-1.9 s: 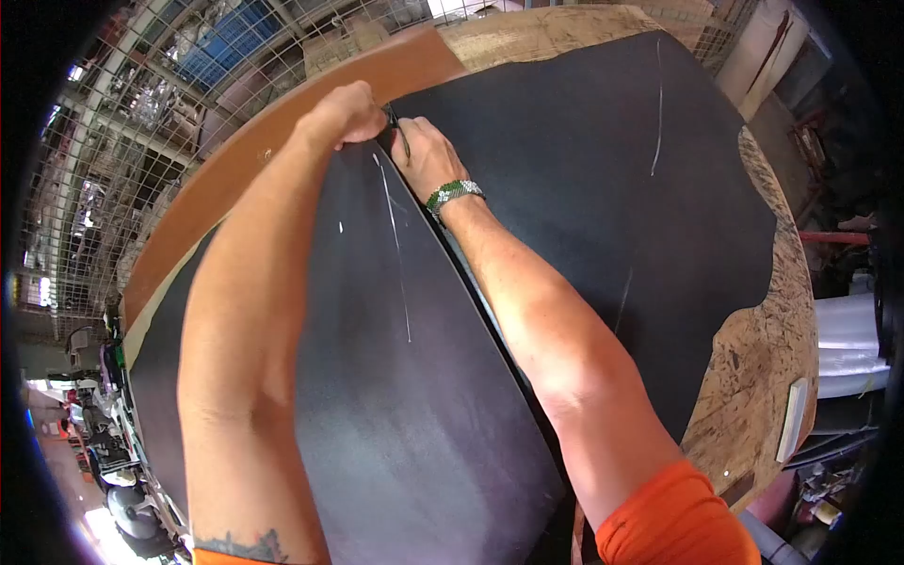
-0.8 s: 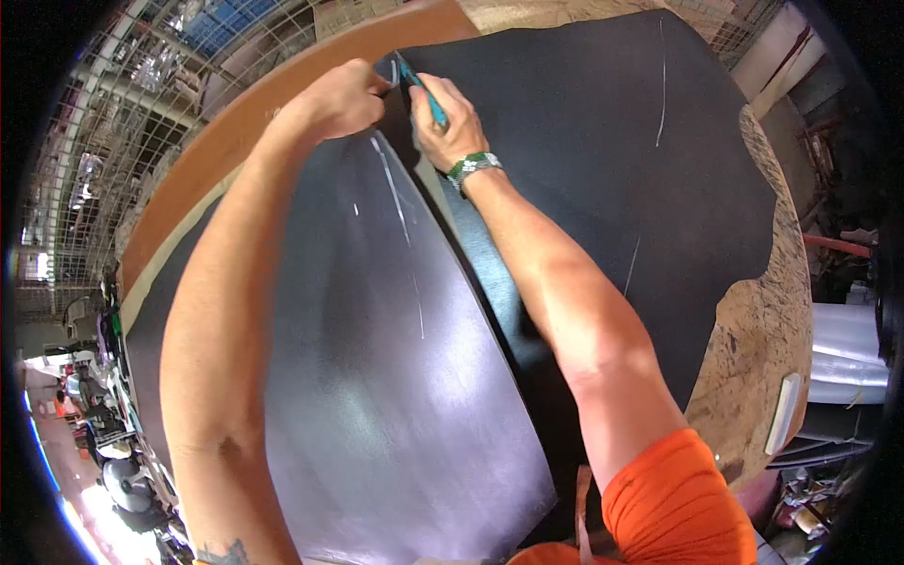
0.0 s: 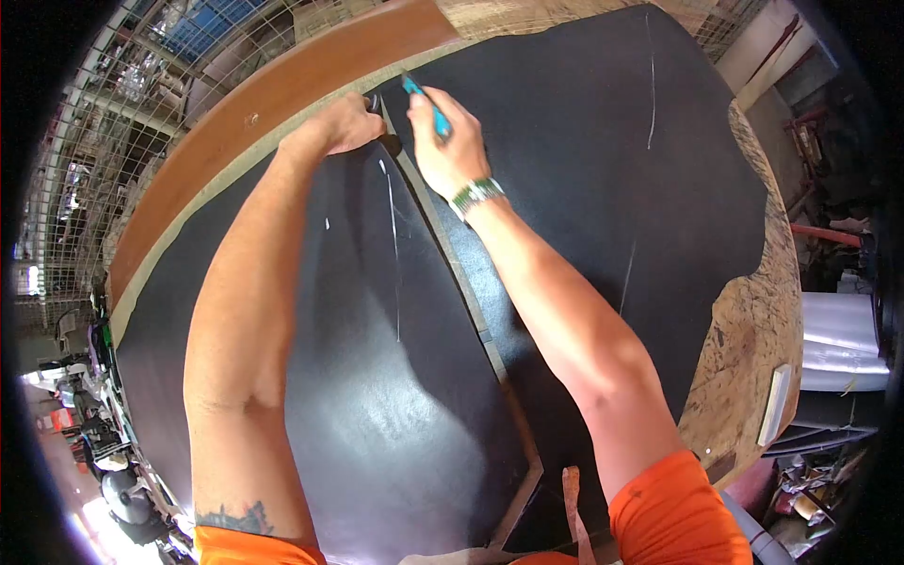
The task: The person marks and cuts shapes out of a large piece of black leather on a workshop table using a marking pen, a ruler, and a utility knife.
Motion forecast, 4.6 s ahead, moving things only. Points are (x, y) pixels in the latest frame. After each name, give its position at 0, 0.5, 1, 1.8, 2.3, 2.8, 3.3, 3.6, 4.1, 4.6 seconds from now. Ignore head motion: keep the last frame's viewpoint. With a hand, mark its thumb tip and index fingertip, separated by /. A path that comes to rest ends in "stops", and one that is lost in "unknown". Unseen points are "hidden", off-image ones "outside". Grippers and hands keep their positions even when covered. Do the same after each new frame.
large black leather hide: (304, 360) (299, 359) (300, 363) (312, 353) (310, 348) (313, 352) (286, 375) (283, 340) stops
smaller black leather piece with marked lines: (607, 219) (607, 219) (607, 219) (607, 219) (607, 219) (607, 219) (607, 219) (607, 219) (592, 298) (675, 229)
teal utility knife: (427, 105) (388, 106) (377, 116) (386, 105) (388, 106) (384, 107) (384, 84) (697, 52) hidden hidden
left hand: (374, 129)/(365, 111) (355, 128)/(362, 111) (352, 122)/(358, 112) (372, 102)/(347, 93) (345, 100)/(349, 93) (344, 103)/(348, 94) (330, 117)/(324, 101) (436, 322)/(403, 272) (580, 411)/(506, 393) (696, 415)/(687, 347)
right hand: (418, 99)/(416, 98) (379, 101)/(387, 94) (370, 112)/(382, 110) (375, 97)/(385, 99) (376, 99)/(385, 103) (373, 101)/(384, 106) (370, 79)/(376, 77) (732, 31)/outside (731, 378)/(754, 370) (761, 273)/(736, 267)

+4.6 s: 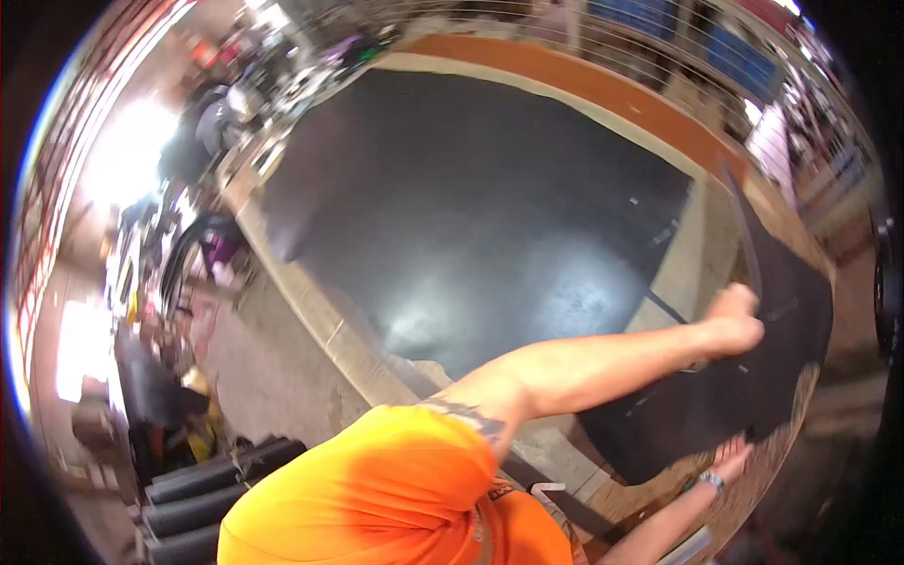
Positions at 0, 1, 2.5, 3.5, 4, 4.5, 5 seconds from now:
large black leather hide: (466, 212) (466, 212) (466, 212) (466, 212) (355, 190) (361, 169) (381, 144)
smaller black leather piece with marked lines: (734, 381) (316, 219) (566, 283) (591, 420) (611, 382) stops
left hand: (742, 328)/(746, 317) (146, 356)/(146, 333) (365, 287)/(380, 268) (363, 377)/(392, 371) (275, 233)/(278, 238) (277, 214)/(282, 215) (288, 186)/(292, 186)
right hand: (752, 444)/(741, 436) (343, 271)/(356, 273) (616, 427)/(604, 382) (526, 526)/(538, 538) (406, 353)/(417, 353) (418, 312)/(422, 323) (416, 295)/(445, 328)

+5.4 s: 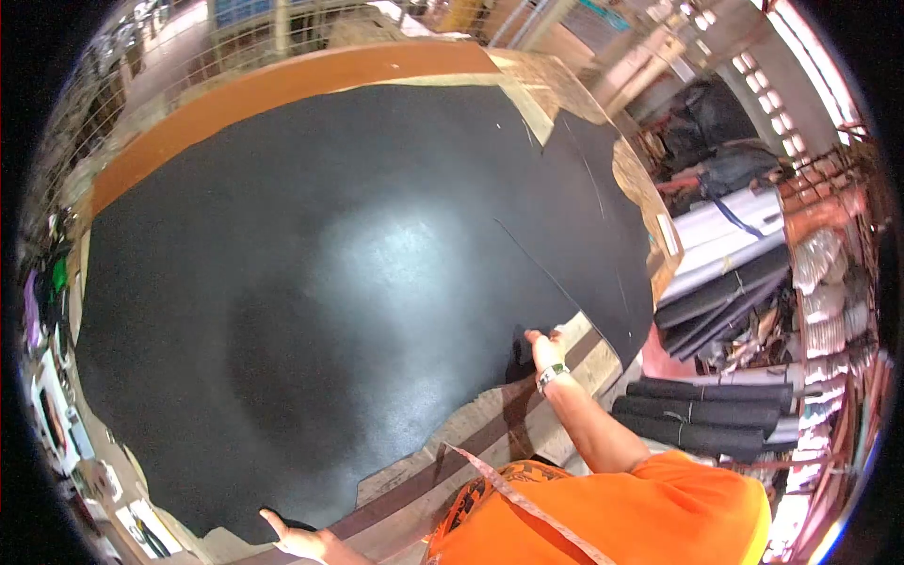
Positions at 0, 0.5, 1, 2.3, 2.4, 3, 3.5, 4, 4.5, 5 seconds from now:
large black leather hide: (311, 275) (282, 235) (307, 183) (285, 153) stops
smaller black leather piece with marked lines: (586, 233) (586, 233) (586, 233) (599, 280) (600, 266) (429, 376) (384, 406) (411, 362) (409, 371) (473, 359)
left hand: (257, 509)/(264, 504) (229, 431)/(243, 425) (213, 358)/(216, 358) (671, 343)/(664, 342) (673, 339)/(665, 337) outside/(347, 562) (346, 562)/outside (470, 495)/(469, 499) (483, 503)/(479, 507) (504, 488)/(489, 477)
right hand: (525, 331)/(549, 331) (518, 274)/(526, 279) (480, 226)/(482, 230) (684, 319)/(688, 328) (693, 318)/(697, 327) (585, 553)/(577, 549) (598, 475)/(595, 471) (610, 281)/(611, 264) (621, 308)/(630, 297) (659, 292)/(658, 288)

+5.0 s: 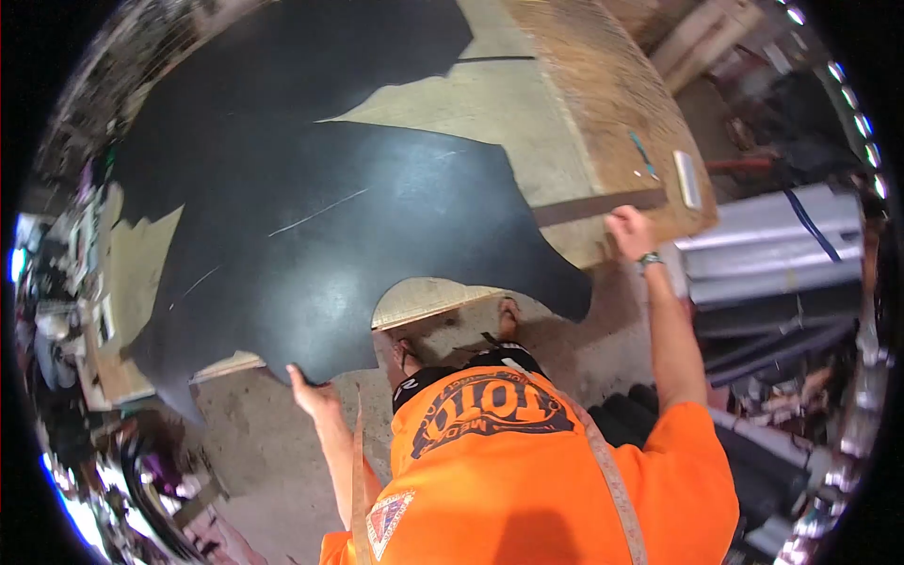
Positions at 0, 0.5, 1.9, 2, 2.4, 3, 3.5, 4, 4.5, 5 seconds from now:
smaller black leather piece with marked lines: (332, 233) (330, 236) (312, 214) (296, 229) (267, 268) (319, 230) (353, 251) (340, 250) stops
long steel ruler: (579, 209) (578, 209) (582, 143) (537, 113) (245, 137) (257, 115) (409, 157) (378, 217) (351, 259) (367, 263)
left hand: (286, 364)/(294, 353) (346, 357)/(337, 356) (143, 183)/(149, 214) (149, 199)/(152, 226) (208, 182)/(181, 217) (224, 137)/(206, 155) (449, 282)/(410, 239) (469, 278)/(420, 245) (323, 329)/(292, 340) (225, 356)/(226, 355)
right hand: (610, 218)/(614, 213) (631, 213)/(623, 188) (657, 125)/(639, 100) (660, 68)/(637, 40) unknown

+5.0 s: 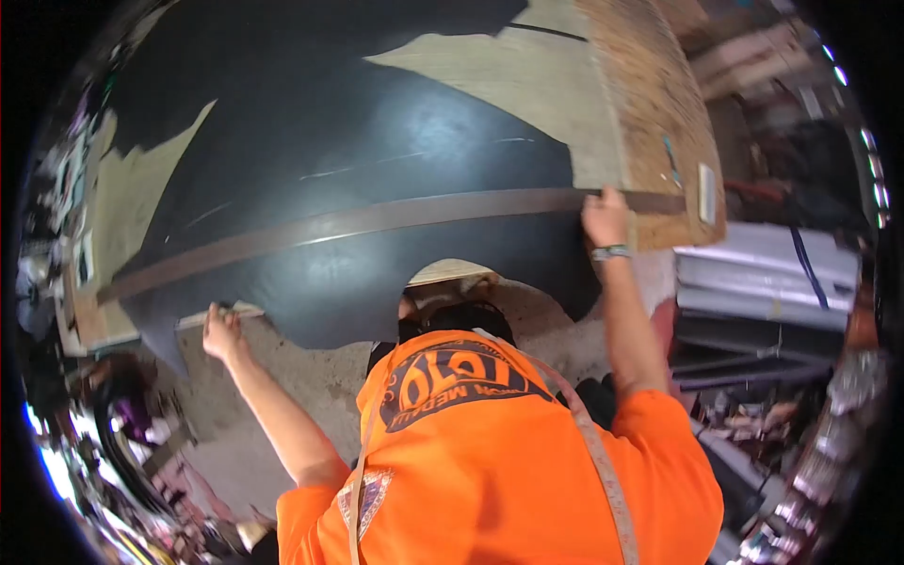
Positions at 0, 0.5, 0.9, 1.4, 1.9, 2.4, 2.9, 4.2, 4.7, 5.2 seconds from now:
smaller black leather piece with marked lines: (353, 198) (327, 203) (317, 200) (326, 196) (331, 196) (355, 214) (359, 215) (344, 204) stops
long steel ruler: (381, 216) (343, 219) (325, 214) (360, 199) stops
tan measuring tape: (360, 473) (360, 473) (360, 473) (360, 473) (360, 473) (360, 473) (360, 473) (356, 506) (647, 413) (330, 337)
left hand: (214, 304)/(214, 303) (206, 302)/(209, 305) (194, 294)/(202, 304) (214, 302)/(223, 313) (214, 308)/(220, 311) (252, 301)/(268, 300) (263, 298)/(268, 302) outside (470, 343)/(408, 395) (364, 380)/(366, 347)
right hand: (592, 197)/(603, 191) (571, 217)/(591, 198) (571, 210)/(590, 207) (583, 224)/(590, 224) (584, 234)/(599, 236) (573, 224)/(588, 240) (580, 250)/(595, 256) (620, 178)/(625, 181) (765, 264)/(646, 158) (374, 306)/(385, 303)

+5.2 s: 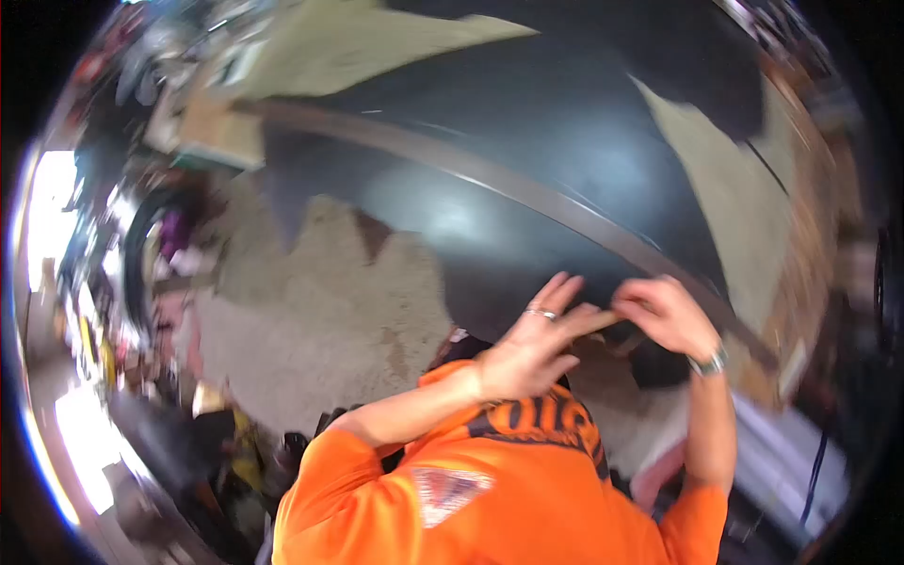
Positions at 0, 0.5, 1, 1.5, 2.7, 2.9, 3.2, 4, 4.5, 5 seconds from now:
smaller black leather piece with marked lines: (516, 177) (516, 177) (516, 177) (502, 181) (496, 185) (496, 187) (498, 186) (525, 197) stops
long steel ruler: (523, 191) (523, 191) (523, 191) (468, 182) (472, 187) (473, 192) (471, 189) (517, 216) (521, 209) (521, 209)
tan measuring tape: (607, 319) (400, 218) (402, 153) (445, 179) (448, 186) (450, 188) (450, 187) (487, 194) (641, 335) (571, 248)
left hand: (579, 370)/(599, 342) (413, 214)/(453, 225) (287, 164)/(289, 169) (271, 151)/(277, 161) (265, 153)/(274, 162) (265, 153)/(274, 161) (265, 155)/(274, 162) (281, 147)/(265, 156) (614, 332)/(603, 327) (392, 186)/(384, 187)
right hand: (617, 311)/(620, 313) (472, 231)/(480, 223) (631, 217)/(638, 229) (620, 252)/(635, 232) (622, 257)/(638, 233) (623, 257)/(638, 233) (624, 259)/(639, 235) (622, 256)/(640, 243) (683, 355)/(679, 337) (707, 321)/(712, 326)

